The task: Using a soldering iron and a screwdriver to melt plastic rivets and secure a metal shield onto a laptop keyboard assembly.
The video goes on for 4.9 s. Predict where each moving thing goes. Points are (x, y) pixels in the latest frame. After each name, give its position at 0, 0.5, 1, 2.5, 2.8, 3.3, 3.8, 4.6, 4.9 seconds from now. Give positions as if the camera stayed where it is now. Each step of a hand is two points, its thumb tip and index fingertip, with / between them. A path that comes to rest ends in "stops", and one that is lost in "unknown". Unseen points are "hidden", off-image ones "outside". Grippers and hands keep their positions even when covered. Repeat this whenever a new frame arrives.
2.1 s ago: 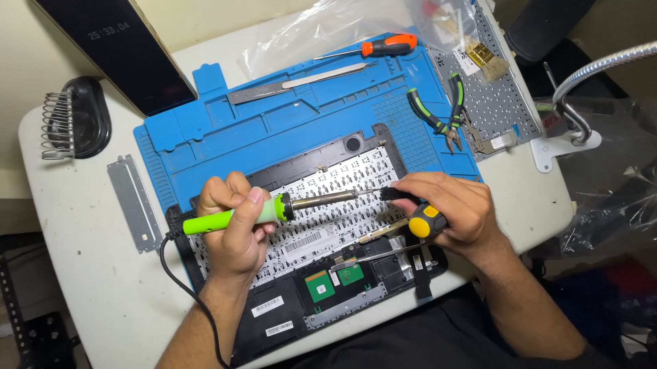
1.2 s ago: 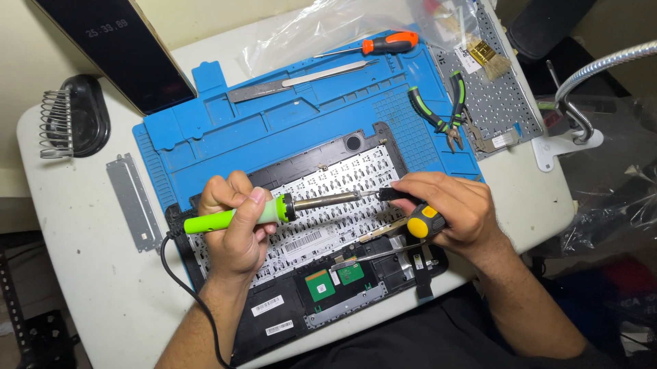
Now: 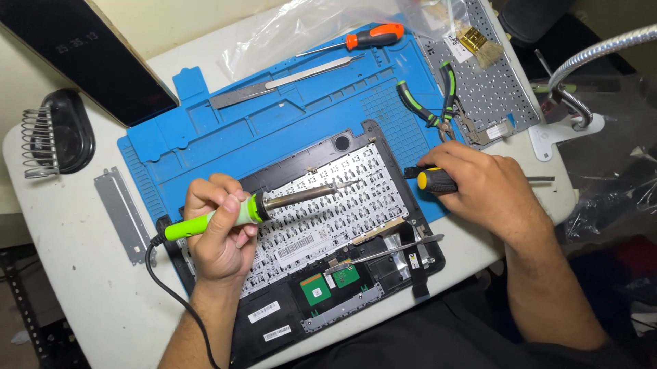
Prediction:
green soldering iron: (247, 210) (253, 197) (257, 198) (269, 192) (271, 192) (272, 193) (269, 195) (272, 194) (275, 198)
yellow and black screwdriver: (452, 180) (594, 236) (486, 109) (458, 119) (458, 123) (460, 125) (460, 128) stops
small black plastic strip: (421, 172) (448, 151) hidden hidden hidden hidden hidden hidden hidden
left hand: (232, 198)/(224, 206) (246, 189)/(234, 198) (249, 185)/(231, 199) (261, 181)/(248, 198) (262, 181)/(252, 198) (262, 182)/(253, 199) (261, 182)/(252, 200) (263, 183)/(256, 200) (269, 190)/(261, 207)
right hand: (430, 182)/(424, 166) (572, 279)/(530, 256) (470, 104)/(468, 130) (435, 112)/(443, 136) (436, 116)/(444, 140) (436, 118)/(444, 143) stops

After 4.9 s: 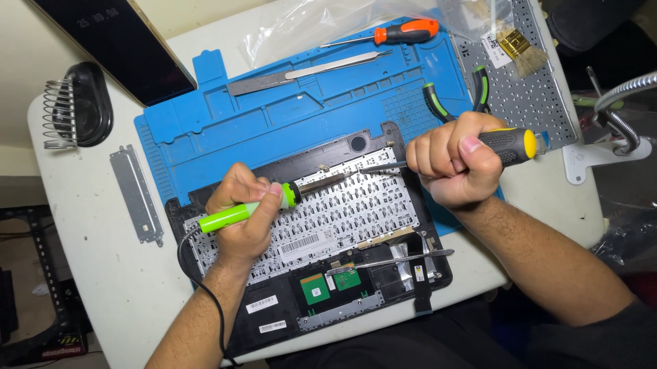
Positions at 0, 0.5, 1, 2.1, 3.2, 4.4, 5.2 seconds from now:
green soldering iron: (281, 197) (257, 193) (254, 195) (249, 193) (252, 195) (277, 197) (279, 199)
yellow and black screwdriver: (485, 150) (482, 154) (484, 156) (483, 158) (498, 159) (487, 158) (488, 157)
left hand: (275, 188)/(266, 204) (245, 184)/(229, 202) (242, 183)/(223, 201) (237, 183)/(219, 201) (240, 182)/(221, 201) (270, 182)/(253, 197) (270, 184)/(256, 200)
right hand: (461, 139)/(464, 164) (461, 144)/(465, 168) (458, 145)/(463, 173) (457, 146)/(463, 173) (481, 148)/(480, 175) (458, 149)/(465, 174) (460, 149)/(466, 174)

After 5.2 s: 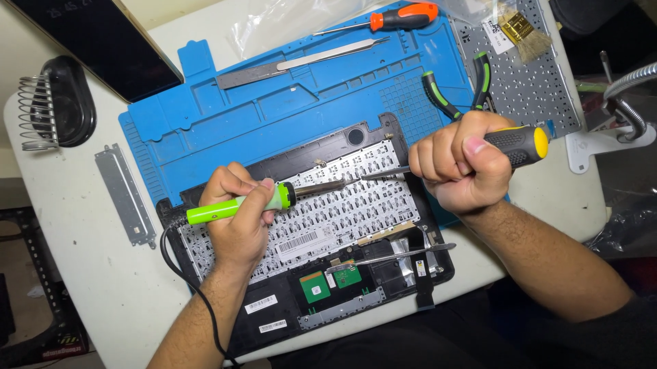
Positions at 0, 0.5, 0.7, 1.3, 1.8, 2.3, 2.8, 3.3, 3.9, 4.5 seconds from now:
green soldering iron: (275, 197) (280, 199) (283, 202) (275, 202) (283, 203) (267, 199) (269, 199) (242, 200) (239, 200) (236, 201)
left hand: (265, 182)/(251, 199) (269, 185)/(258, 203) (272, 188)/(263, 208) (265, 190)/(255, 209) (272, 190)/(262, 208) (257, 188)/(242, 203) (268, 197)/(247, 205) (227, 189)/(210, 204) (223, 188)/(206, 206) (222, 187)/(201, 207)

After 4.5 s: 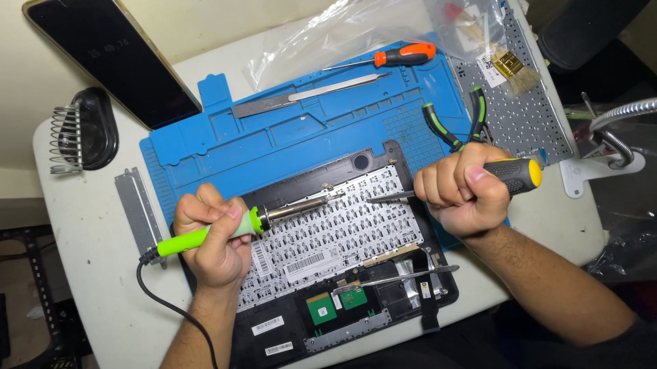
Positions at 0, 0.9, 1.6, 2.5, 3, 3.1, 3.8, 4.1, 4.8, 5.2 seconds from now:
green soldering iron: (247, 222) (245, 219) (241, 215) (258, 217) (289, 212) (293, 210) (309, 209) (313, 214) (311, 214) (295, 204)
yellow and black screwdriver: (491, 179) (493, 178) (530, 177) (531, 172) (526, 172) stops
left hand: (235, 209)/(214, 228) (231, 206)/(211, 225) (226, 204)/(205, 220) (243, 205)/(223, 222) (278, 197)/(260, 215) (283, 195)/(264, 212) (300, 195)/(287, 214) (303, 199)/(293, 220) (302, 200)/(292, 220) (282, 190)/(268, 208)
right hand: (465, 172)/(472, 195) (470, 170)/(474, 193) (511, 171)/(508, 188) (513, 167)/(513, 189) (503, 166)/(506, 188) stops

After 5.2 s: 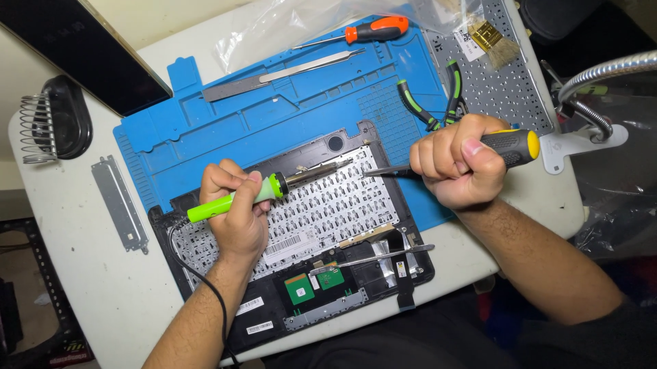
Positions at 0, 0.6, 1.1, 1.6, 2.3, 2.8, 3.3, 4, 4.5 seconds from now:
yellow and black screwdriver: (487, 152) (495, 148) (490, 142) (485, 143) (482, 139) (483, 141) stops
left hand: (253, 173)/(239, 192) (234, 167)/(229, 182) (258, 173)/(239, 187) (253, 166)/(236, 184) (260, 165)/(242, 179) (259, 171)/(243, 186) (259, 171)/(245, 187) (262, 175)/(250, 192) (239, 175)/(221, 192)
right hand: (463, 143)/(469, 168) (478, 139)/(477, 163) (475, 132)/(472, 156) (465, 132)/(467, 156) (452, 130)/(460, 157) (452, 132)/(461, 158) stops

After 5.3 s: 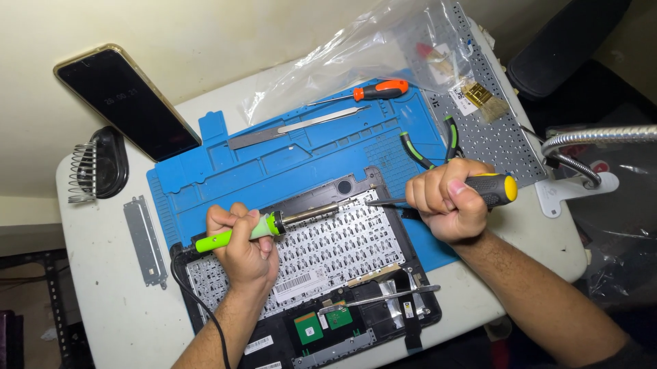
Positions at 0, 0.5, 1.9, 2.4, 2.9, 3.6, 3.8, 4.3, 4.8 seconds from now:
green soldering iron: (265, 225) (265, 226) (266, 222) (265, 222) (269, 221) (271, 223) (279, 228) (293, 230) (293, 231)
yellow and black screwdriver: (473, 192) (473, 193) (473, 200) (475, 199) (489, 205) (483, 209) stops
left hand: (253, 212)/(233, 228) (252, 212)/(233, 228) (255, 209)/(236, 225) (254, 208)/(235, 224) (256, 208)/(237, 224) (260, 211)/(240, 224) (267, 213)/(247, 228) (281, 215)/(267, 231) (280, 217)/(268, 232)
right hand: (446, 183)/(455, 207) (447, 184)/(456, 208) (443, 189)/(454, 214) (447, 188)/(455, 212) (468, 195)/(473, 216) (461, 198)/(467, 219) (458, 200)/(464, 220) stops

